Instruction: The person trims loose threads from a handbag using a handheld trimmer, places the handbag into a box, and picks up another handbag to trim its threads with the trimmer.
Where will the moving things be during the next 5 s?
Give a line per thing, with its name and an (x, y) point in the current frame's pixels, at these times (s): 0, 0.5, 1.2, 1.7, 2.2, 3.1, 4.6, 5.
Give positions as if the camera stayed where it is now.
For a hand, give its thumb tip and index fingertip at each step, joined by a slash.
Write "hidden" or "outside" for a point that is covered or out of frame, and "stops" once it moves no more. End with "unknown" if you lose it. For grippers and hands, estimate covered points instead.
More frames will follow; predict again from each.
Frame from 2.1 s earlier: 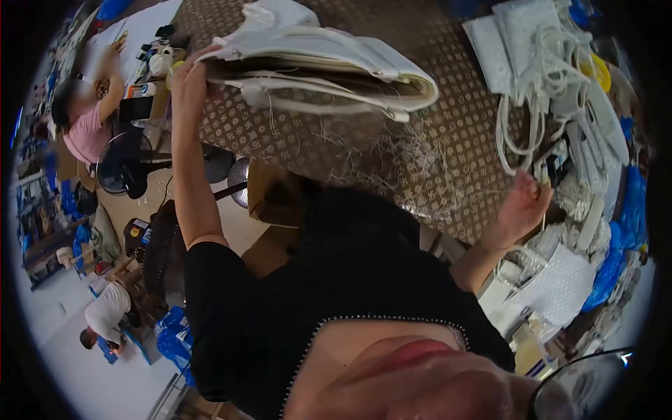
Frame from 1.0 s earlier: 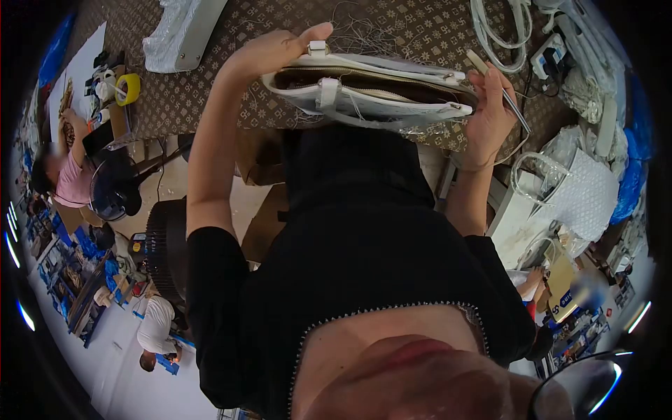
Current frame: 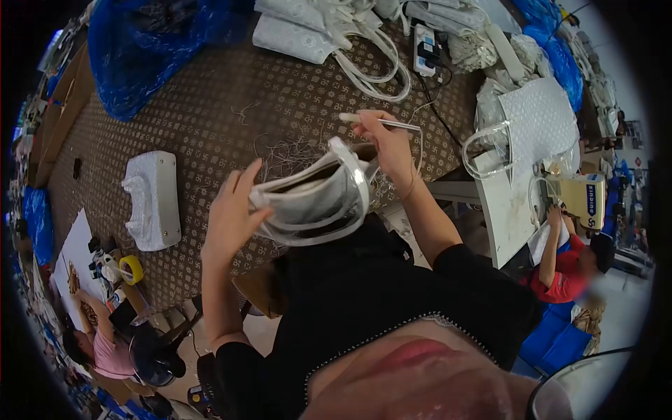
white patterned handbag: (315, 193) (332, 199) (332, 208) (328, 206) (324, 207) (299, 231) (298, 200) (299, 204)
corded pen-style thread trimmer: (380, 122) (390, 146) (389, 150) (402, 167) (400, 170) (395, 160) (378, 123) (367, 127)
left hand: (269, 213)/(257, 162) (296, 218)/(299, 193) (314, 218)/(315, 213) (345, 218)/(355, 204) (350, 223)/(362, 211) (277, 280)/(276, 251) (317, 171)/(312, 159) (321, 174)/(319, 158)
right hand: (366, 114)/(360, 115) (375, 142)/(369, 140) (372, 147)/(367, 146) (398, 164)/(386, 160) (401, 167)/(387, 164) (408, 156)/(388, 153) (368, 117)/(358, 113) (359, 122)/(349, 118)

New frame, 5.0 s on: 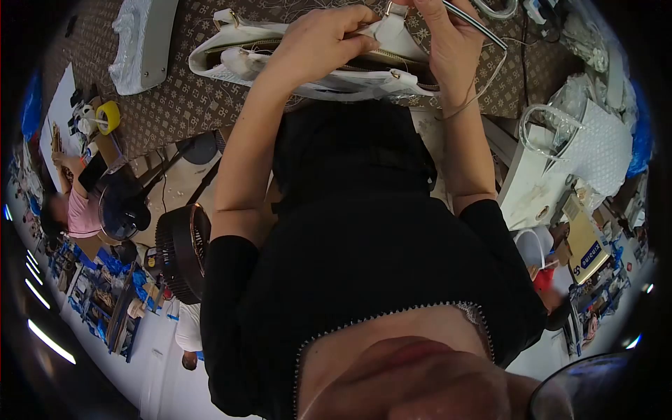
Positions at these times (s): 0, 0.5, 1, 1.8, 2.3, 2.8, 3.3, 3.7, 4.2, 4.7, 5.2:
white patterned handbag: (326, 65) (325, 62) (321, 64) (313, 64) (312, 65) (309, 63) (296, 70) (291, 73) (292, 75) (308, 67) (307, 72)
corded pen-style thread trimmer: (467, 19) (459, 17) (454, 70) (444, 79) (446, 81) (449, 84) (464, 77) (468, 71) (466, 71) (474, 53) (464, 65)
left hand: (375, 39)/(382, 18) (383, 42)/(395, 14) (380, 44)/(395, 16) (376, 54)/(393, 24) (375, 53)/(392, 23) (378, 52)/(394, 23) (207, 69)/(193, 21) (219, 28)/(240, 48) (220, 24)/(239, 49) (219, 19)/(243, 27) (388, 120)/(358, 93)
right hand: (460, 7)/outside (449, 4)/outside (427, 61)/(431, 45) (416, 68)/(420, 53) unknown

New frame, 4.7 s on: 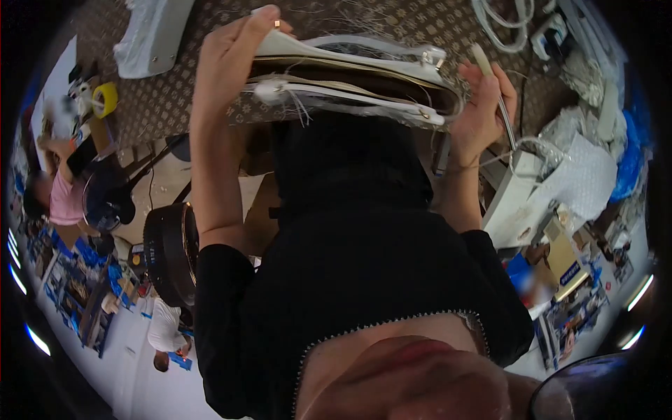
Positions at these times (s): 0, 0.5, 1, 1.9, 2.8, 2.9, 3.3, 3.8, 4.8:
white patterned handbag: (349, 82) (346, 87) (345, 94) (348, 102) stops
corded pen-style thread trimmer: (496, 92) (486, 103) (480, 96) (469, 162) stops
left hand: (272, 12)/(287, 26) (418, 145)/(387, 114) (405, 169)/(413, 132) (410, 142)/(411, 138) (413, 137)/(412, 135) (413, 137)/(412, 135) (411, 138)/(413, 135) stops
right hand: (491, 80)/(491, 66) (479, 87)/(480, 73) (473, 80)/(473, 66) (451, 169)/(453, 154) (448, 168)/(449, 153) stops

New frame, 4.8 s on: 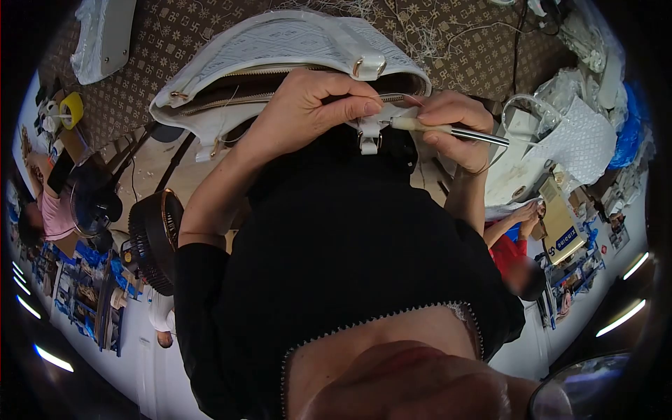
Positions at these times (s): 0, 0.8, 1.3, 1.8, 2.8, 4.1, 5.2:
white patterned handbag: (290, 73) (279, 73) (278, 73) (280, 74) (266, 72) (320, 58) (306, 61)
corded pen-style thread trimmer: (448, 130) (435, 116) (434, 116) (434, 117) (466, 102) (386, 111) (382, 109)
right hand: (422, 137)/(421, 121) (411, 128)/(403, 112) (409, 128)/(403, 111) (407, 129)/(402, 114) (454, 114)/(443, 90) (369, 122)/(361, 106) (369, 122)/(362, 99)

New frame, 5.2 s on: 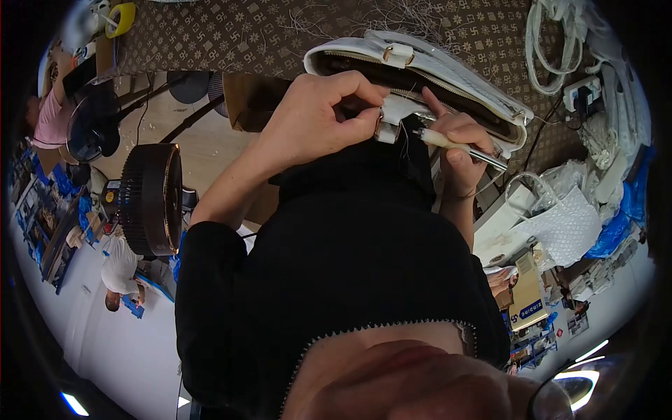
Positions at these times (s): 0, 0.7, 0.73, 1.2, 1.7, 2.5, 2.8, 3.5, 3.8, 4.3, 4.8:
white patterned handbag: (422, 86) (422, 83) (422, 83) (416, 79) (420, 81) (418, 81) (418, 79) (424, 89) (426, 100) stops
corded pen-style thread trimmer: (462, 149) (465, 145) (465, 145) (464, 145) (467, 145) (474, 138) (474, 137) (465, 152) (462, 163) (463, 162) (459, 168)
left hand: (373, 113)/(376, 105) (370, 108)/(374, 94) (369, 107)/(374, 94) (371, 101)/(376, 116) (384, 92)/(385, 109) (370, 118)/(374, 124) (364, 104)/(376, 108) (367, 110)/(377, 102) (382, 135)/(392, 124) (401, 137)/(395, 136) (404, 100)/(401, 110)
right hand: (450, 155)/(448, 135) (454, 152)/(451, 131) (454, 152)/(451, 131) (455, 152)/(450, 129) (458, 152)/(453, 129) (470, 146)/(466, 121) (471, 147)/(467, 122) (461, 160)/(454, 141) (457, 173)/(449, 153) (454, 171)/(449, 151) (453, 177)/(446, 158)

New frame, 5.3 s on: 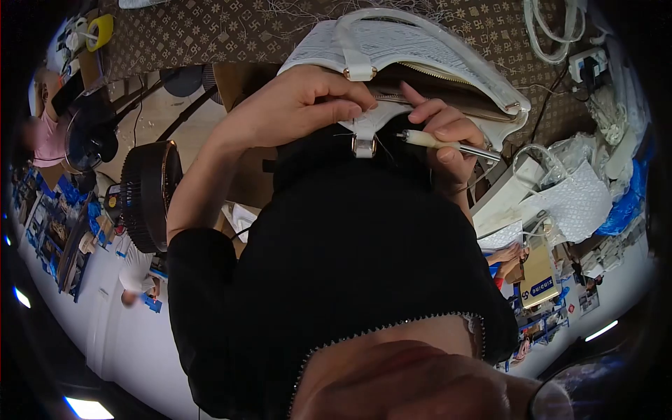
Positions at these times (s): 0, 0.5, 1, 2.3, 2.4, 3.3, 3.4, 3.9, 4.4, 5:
left hand: (360, 115)/(372, 107) (367, 127)/(363, 118) (365, 126)/(364, 116) (266, 104)/(256, 105) (320, 95)/(319, 90) (376, 115)/(374, 116) stops
right hand: (445, 158)/(436, 135) (443, 156)/(436, 136) (442, 157)/(435, 137) (445, 155)/(439, 133) (449, 151)/(442, 132) (434, 151)/(432, 132) (431, 149)/(429, 131) (423, 150)/(423, 132) (420, 153)/(419, 135) (418, 152)/(417, 134)

